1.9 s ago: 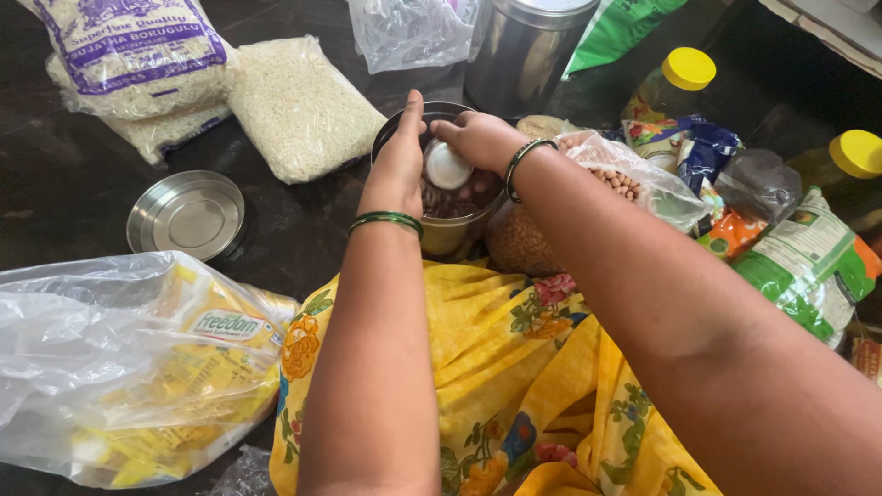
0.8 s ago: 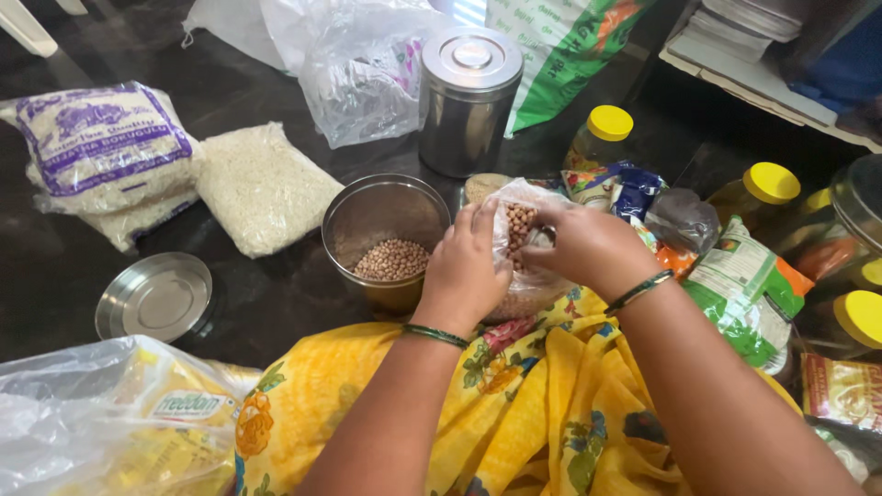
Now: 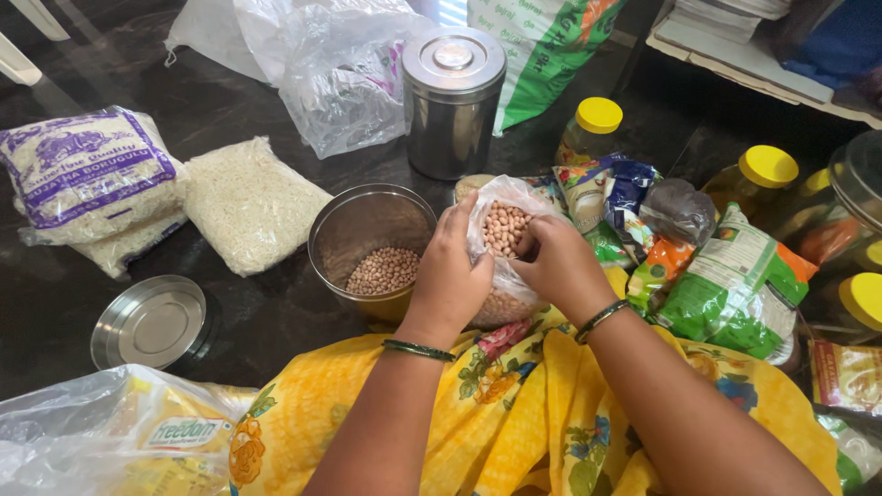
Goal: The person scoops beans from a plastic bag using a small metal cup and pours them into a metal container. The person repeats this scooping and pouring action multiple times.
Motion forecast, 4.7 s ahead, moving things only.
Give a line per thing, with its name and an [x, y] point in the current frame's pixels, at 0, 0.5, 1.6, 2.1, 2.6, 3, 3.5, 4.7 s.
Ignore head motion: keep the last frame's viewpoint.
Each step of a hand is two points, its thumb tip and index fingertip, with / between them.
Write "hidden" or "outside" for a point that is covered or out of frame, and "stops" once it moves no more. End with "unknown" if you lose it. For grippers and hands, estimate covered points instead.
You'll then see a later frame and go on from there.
small steel cup: [511, 241] [514, 248] [395, 219] [379, 236] [388, 238] [421, 211] [518, 238] [513, 240]
left hand: [487, 254]/[474, 191] [494, 254]/[480, 195] [358, 220]/[361, 209] [353, 197]/[371, 231] [350, 198]/[370, 241] [351, 199]/[393, 198] [494, 253]/[491, 221] [480, 251]/[485, 207]
right hand: [510, 264]/[528, 252] [511, 269]/[522, 228] [380, 255]/[388, 187] [365, 229]/[378, 213] [374, 202]/[383, 225] [414, 196]/[422, 183] [498, 256]/[510, 218] [501, 266]/[527, 231]

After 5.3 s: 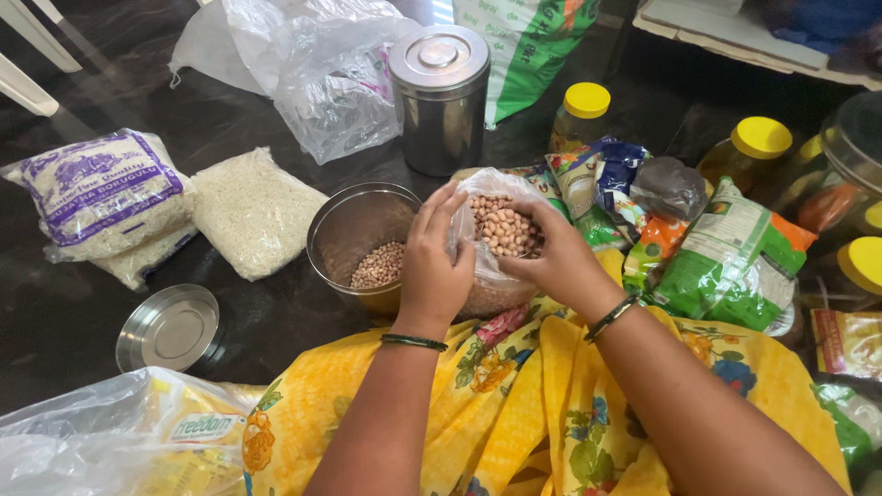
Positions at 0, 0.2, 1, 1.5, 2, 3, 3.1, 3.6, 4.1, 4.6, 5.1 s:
small steel cup: [513, 236] [502, 223] [367, 245] [377, 242] [381, 234] [506, 238] [498, 238] [494, 232] [498, 234] [498, 231] [392, 215]
left hand: [463, 237]/[464, 193] [449, 224]/[445, 182] [334, 216]/[351, 240] [333, 212]/[355, 239] [352, 222]/[364, 232] [492, 261]/[466, 204] [488, 259]/[462, 204] [483, 253]/[456, 203] [476, 253]/[461, 203] [464, 229]/[459, 198] [322, 200]/[351, 188]
right hand: [501, 262]/[512, 207] [490, 252]/[498, 190] [355, 239]/[369, 210] [366, 207]/[376, 222] [371, 194]/[379, 221] [490, 255]/[502, 225] [487, 251]/[498, 225] [489, 253]/[506, 237] [487, 255]/[503, 214] [485, 256]/[495, 199] [389, 242]/[383, 180]

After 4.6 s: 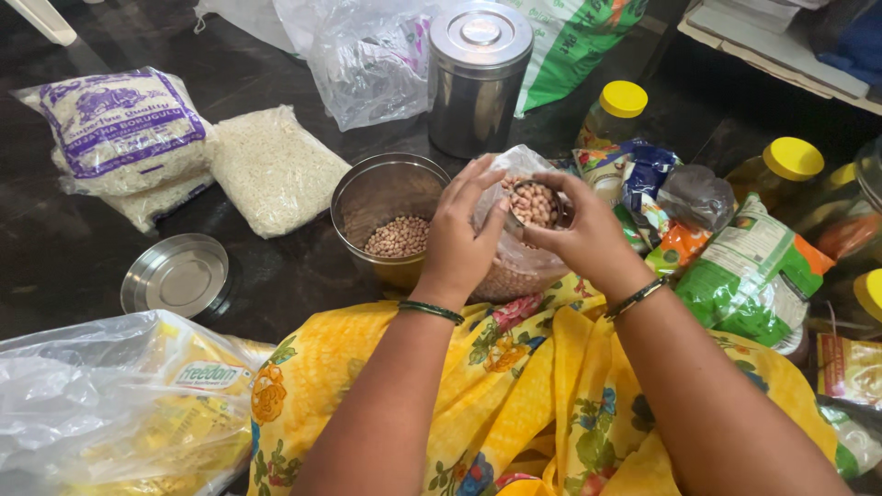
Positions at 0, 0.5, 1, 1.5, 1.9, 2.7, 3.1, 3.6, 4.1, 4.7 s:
small steel cup: [533, 209] [432, 180] [405, 208] [411, 209] [424, 186] [553, 244] [520, 223] [532, 230] [544, 226] [472, 187]
left hand: [503, 203]/[502, 171] [364, 157]/[391, 150] [370, 165]/[380, 196] [389, 182]/[384, 200] [408, 177]/[400, 168] [505, 244]/[503, 199] [498, 239]/[494, 188] [496, 237]/[496, 188] [505, 220]/[509, 182] [448, 175]/[448, 144]
right hand: [518, 233]/[534, 178] [426, 207]/[426, 144] [401, 186]/[415, 191] [409, 173]/[413, 207] [438, 156]/[428, 169] [517, 241]/[533, 226] [505, 239]/[526, 213] [524, 257]/[550, 250] [525, 255]/[558, 204] [456, 221]/[477, 141]

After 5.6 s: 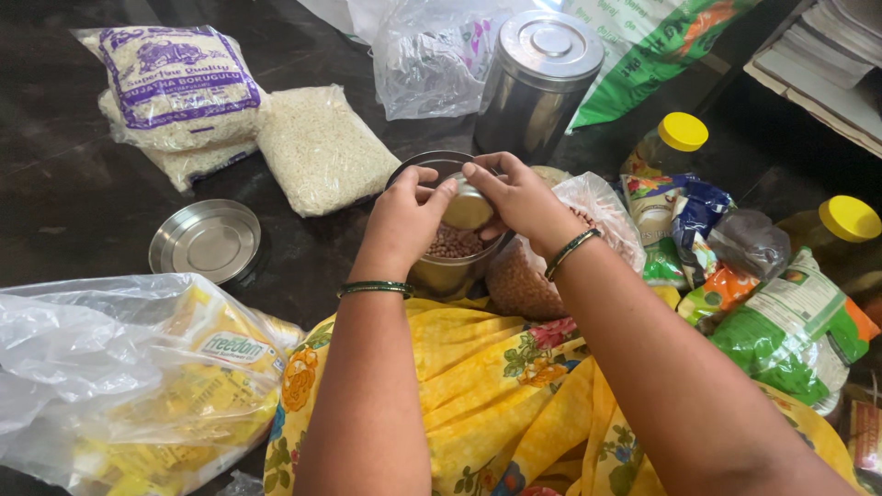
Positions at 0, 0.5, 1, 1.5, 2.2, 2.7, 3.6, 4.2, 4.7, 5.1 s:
small steel cup: [467, 204] [467, 196] [545, 163] [594, 258] [571, 236] [583, 239] [599, 234] [481, 203] [464, 211] [464, 205]
left hand: [452, 186]/[431, 178] [454, 190]/[436, 188] [524, 191]/[509, 147] [567, 251]/[583, 216] [546, 255]/[546, 197] [554, 250]/[555, 195] [591, 227]/[595, 197] [461, 165]/[469, 169] [446, 167]/[439, 186] [452, 187]/[438, 187]
right hand: [469, 169]/[471, 169] [479, 159]/[466, 178] [573, 151]/[551, 153] [587, 267]/[584, 238] [556, 249]/[579, 227] [571, 268]/[595, 263] [582, 265]/[626, 220] [472, 229]/[492, 175] [473, 187]/[469, 186] [483, 174]/[470, 195]

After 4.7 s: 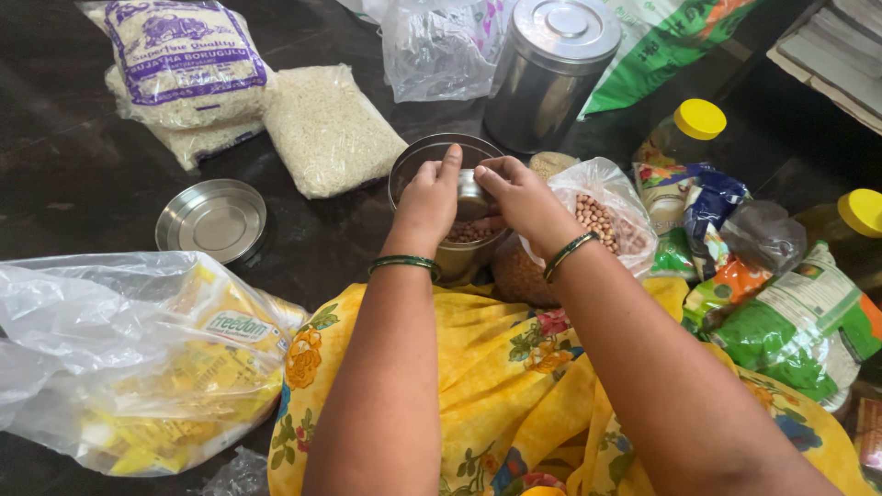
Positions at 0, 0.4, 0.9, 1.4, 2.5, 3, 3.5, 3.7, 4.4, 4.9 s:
small steel cup: [471, 194] [472, 189] [492, 165] [613, 227] [583, 224] [586, 233] [606, 218] [586, 202] [473, 186] [472, 185]
left hand: [455, 149]/[447, 169] [460, 170]/[446, 170] [476, 153]/[465, 141] [573, 215]/[578, 188] [548, 218]/[559, 185] [561, 221]/[561, 182] [570, 199]/[574, 166] [563, 174]/[574, 151] [456, 147]/[461, 175] [460, 166]/[445, 161]
right hand: [481, 170]/[477, 169] [492, 157]/[478, 178] [528, 153]/[506, 158] [606, 212]/[602, 200] [568, 243]/[598, 224] [574, 249]/[592, 217] [580, 241]/[614, 193] [558, 228]/[584, 174] [468, 174]/[473, 158] [485, 156]/[473, 170]

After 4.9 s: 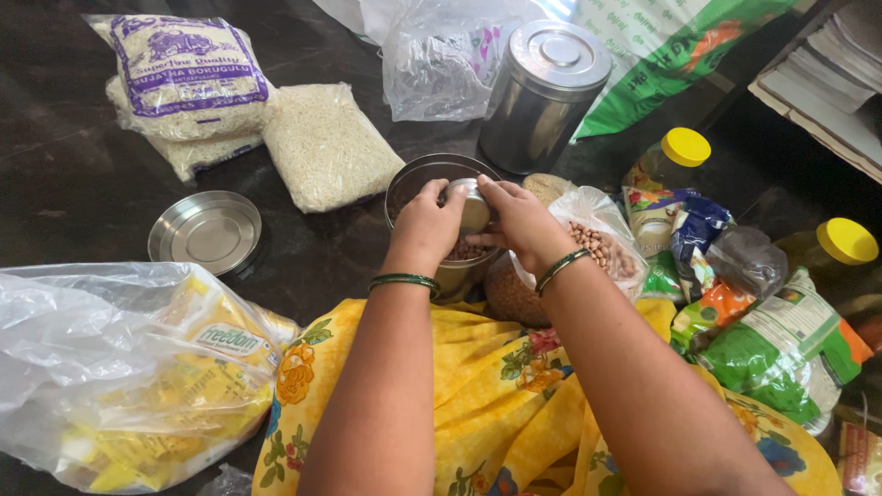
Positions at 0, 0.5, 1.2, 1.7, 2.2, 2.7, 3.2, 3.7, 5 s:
small steel cup: [470, 205] [467, 204] [602, 224] [580, 242] [580, 247] [585, 249] [607, 246] [538, 218] [470, 209]
left hand: [459, 187]/[444, 181] [452, 177]/[441, 197] [584, 254]/[598, 198] [563, 259]/[582, 219] [553, 258]/[581, 217] [553, 258]/[567, 215] [556, 230]/[575, 192] [498, 185]/[510, 179] [471, 194]/[441, 201]
right hand: [483, 178]/[471, 190] [489, 184]/[472, 195] [623, 211]/[611, 213] [563, 257]/[574, 245] [568, 262]/[589, 257] [567, 266]/[596, 230] [597, 275]/[614, 221] [531, 247]/[539, 182] [487, 172]/[468, 191]

